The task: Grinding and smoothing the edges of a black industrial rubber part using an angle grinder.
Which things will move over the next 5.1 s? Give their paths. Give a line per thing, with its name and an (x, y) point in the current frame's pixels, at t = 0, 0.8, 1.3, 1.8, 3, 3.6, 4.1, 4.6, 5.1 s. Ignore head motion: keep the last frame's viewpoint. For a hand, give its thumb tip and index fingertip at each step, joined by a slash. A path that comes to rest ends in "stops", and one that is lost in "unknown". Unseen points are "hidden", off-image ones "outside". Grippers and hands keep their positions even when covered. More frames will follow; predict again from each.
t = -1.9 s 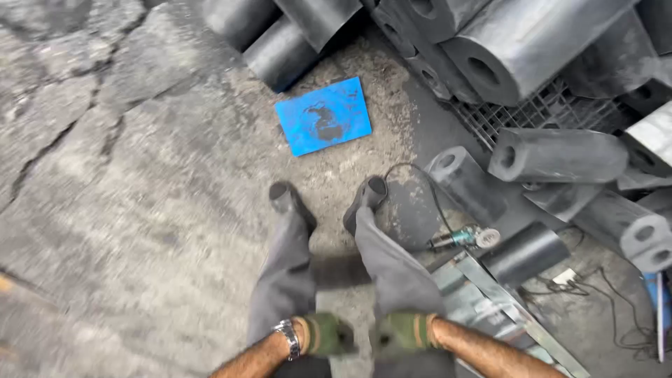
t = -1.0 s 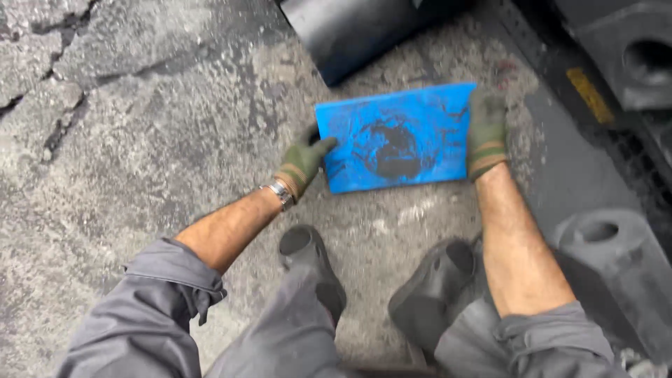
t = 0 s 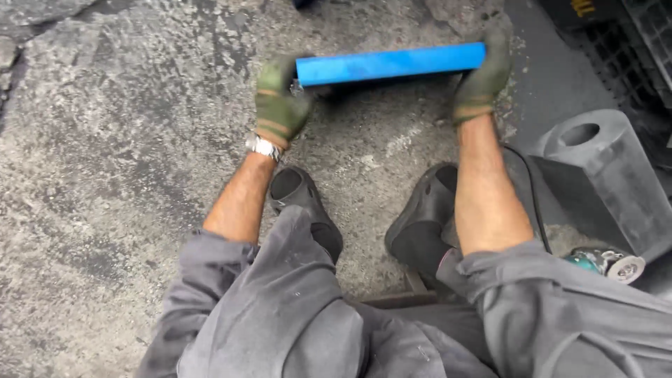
blue rectangular board: (391, 67) (390, 76) (414, 88) stops
black D-shaped hollow rubber part: (604, 184) (604, 184) (604, 184) (604, 184) outside outside outside (508, 117) (513, 138)
left hand: (326, 77)/(315, 51) (329, 48)/(309, 37) (364, 74)/(350, 40) (391, 9)/outside (445, 70)/(434, 52) (512, 161)/(500, 152) (586, 236)/(572, 149) (477, 151)/(416, 81) (453, 160)/(427, 96)
right hand: (511, 27)/(498, 39) outside/(484, 4) (579, 92)/(601, 72) (495, 150)/(493, 131) (612, 150)/(635, 132) outside (641, 258)/outside (495, 161)/(517, 110) (500, 131)/(521, 124)

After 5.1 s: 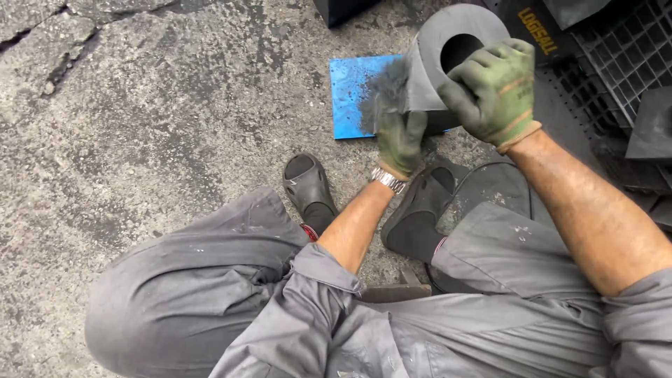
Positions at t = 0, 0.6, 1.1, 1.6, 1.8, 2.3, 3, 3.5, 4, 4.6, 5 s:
blue rectangular board: (386, 97) (386, 97) (386, 97) (386, 97) (386, 97) (386, 97) (386, 97) (358, 99) (352, 87) (370, 92) (370, 92)
black D-shaped hollow rubber part: (452, 71) (434, 69) (433, 69) (503, 57) (493, 61) (496, 62) (518, 77) (483, 84) (455, 63) (450, 60) (468, 44)
left hand: (416, 108)/(396, 70) (405, 71)/(402, 41) (373, 98)/(371, 89) (443, 97)/(431, 68) (407, 68)/(400, 57) (403, 79)/(396, 72) (416, 142)/(412, 118) (363, 95)/(364, 74) (318, 81)/(301, 57) (377, 32)/(388, 17) (446, 22)/outside
right hand: (445, 85)/(458, 88) (438, 82)/(458, 89) (400, 104)/(444, 89) (587, 43)/(587, 39) (580, 28)/(584, 30) (606, 24)/(591, 48) (611, 64)/(594, 83) (584, 70)/(575, 95) (549, 54)/(539, 65) (408, 95)/(437, 83) (406, 81)/(436, 64)

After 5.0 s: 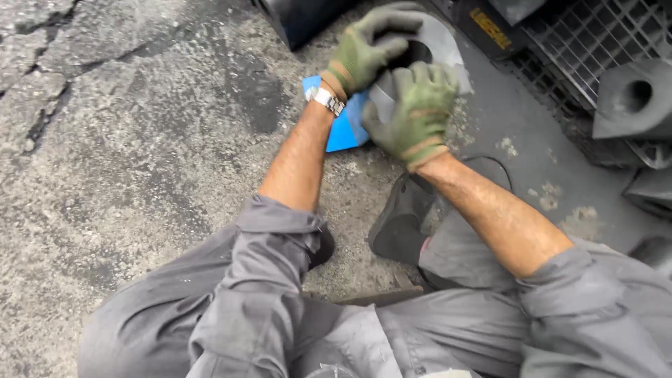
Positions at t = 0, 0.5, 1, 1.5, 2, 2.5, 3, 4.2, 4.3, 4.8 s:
black D-shaped hollow rubber part: (415, 71) (420, 78) (414, 87) (427, 84) (391, 78) (391, 78) (391, 78) (380, 68) stops
teal angle grinder with green disc: hidden hidden (551, 268) (548, 255) outside outside (655, 96) (526, 127) (514, 127) (504, 120)
left hand: (401, 50)/(413, 23) (457, 112)/(437, 62) (431, 130)/(434, 88) (447, 127)/(456, 81) (656, 185)/(634, 105) (660, 180)/(653, 142) (533, 187)/(542, 140) (362, 57)/(336, 20) (352, 56)/(332, 21) (346, 58)/(328, 26)
right hand: (369, 106)/(394, 88) (557, 182)/(570, 160) (533, 281)/(543, 290) (525, 257)/(521, 257) (656, 119)/outside outside outside/(628, 77) (501, 141)/(535, 111) (484, 147)/(521, 110) (470, 145)/(512, 111)

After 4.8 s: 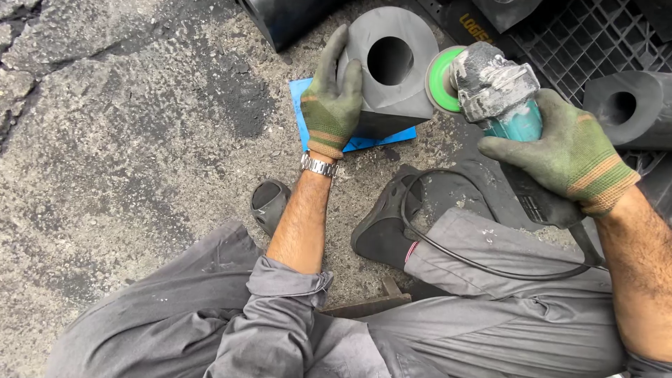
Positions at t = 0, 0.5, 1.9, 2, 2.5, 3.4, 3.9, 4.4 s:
teal angle grinder with green disc: (514, 124) (498, 127) (465, 147) (468, 149) (456, 144) (462, 146) (485, 137) (523, 134)
left hand: (358, 63)/(340, 30) (356, 67)/(339, 34) (331, 85)/(340, 55) (333, 84)/(339, 56) (334, 87)/(340, 58) (333, 86)/(339, 57) (346, 82)/(334, 48) (349, 81)/(336, 52)
right hand: (484, 150)/(523, 115) (471, 155)/(509, 113) (442, 183)/(470, 132) (442, 182)/(469, 129) (434, 178)/(469, 132) (438, 181)/(469, 132) (459, 172)/(490, 124) (492, 167)/(525, 122)

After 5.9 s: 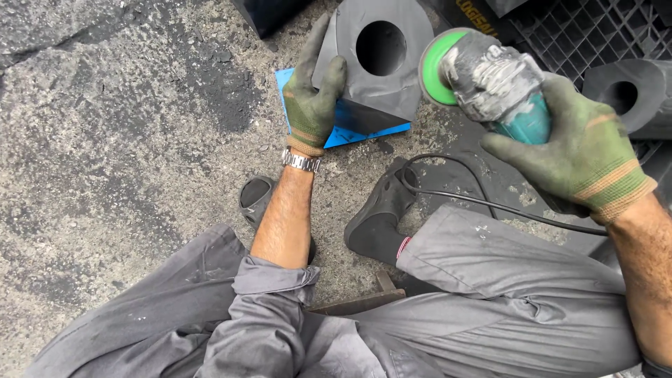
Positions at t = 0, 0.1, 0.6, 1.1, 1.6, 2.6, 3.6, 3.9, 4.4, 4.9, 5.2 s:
teal angle grinder with green disc: (520, 116) (505, 130) (515, 128) (503, 144) (492, 156) (487, 148) (494, 153) (555, 120) (518, 134) stops
left hand: (341, 63)/(321, 24) (341, 63)/(321, 22) (340, 64)/(320, 22) (339, 63)/(321, 22) (340, 67)/(323, 27) (340, 67)/(323, 26) (334, 71)/(322, 31) (358, 70)/(326, 21) (359, 57)/(349, 10) (353, 46)/(347, 7) (352, 45)/(347, 9)
right hand: (486, 150)/(527, 86) (484, 157)/(519, 92) (482, 161)/(518, 98) (475, 174)/(504, 105) (473, 188)/(497, 126) (464, 181)/(483, 114) (475, 181)/(505, 121) (514, 154)/(557, 107) (491, 165)/(530, 97) (482, 170)/(514, 101) (484, 171)/(519, 102)

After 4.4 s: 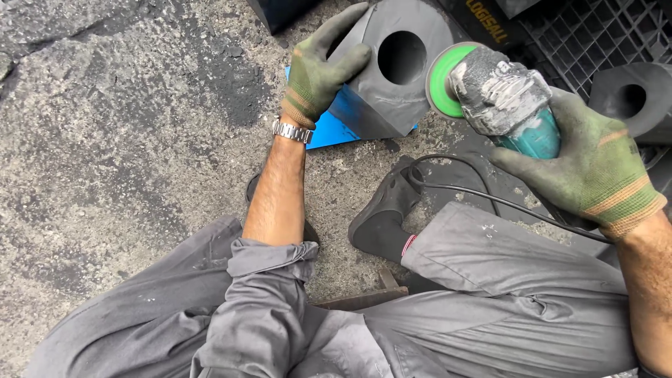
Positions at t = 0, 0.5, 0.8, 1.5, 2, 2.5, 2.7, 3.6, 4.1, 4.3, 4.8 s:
teal angle grinder with green disc: (525, 129) (521, 130) (523, 129) (520, 134) (496, 152) (512, 150) (502, 158) (517, 152) (508, 156) (491, 150) (508, 149)
left hand: (367, 50)/(358, 4) (362, 40)/(357, 2) (361, 39)/(357, 3) (356, 37)/(355, 3) (354, 37)/(353, 3) (355, 35)/(354, 3) (356, 37)/(356, 5) (352, 36)/(353, 5) (351, 37)/(351, 5) (353, 38)/(354, 7) (334, 36)/(356, 10)
right hand: (497, 160)/(538, 92) (488, 164)/(522, 96) (490, 166)/(526, 96) (486, 168)/(522, 100) (476, 179)/(504, 109) (482, 184)/(506, 111) (483, 186)/(506, 120) (481, 181)/(511, 116) (479, 185)/(505, 125) (468, 183)/(489, 118) (475, 182)/(499, 110)

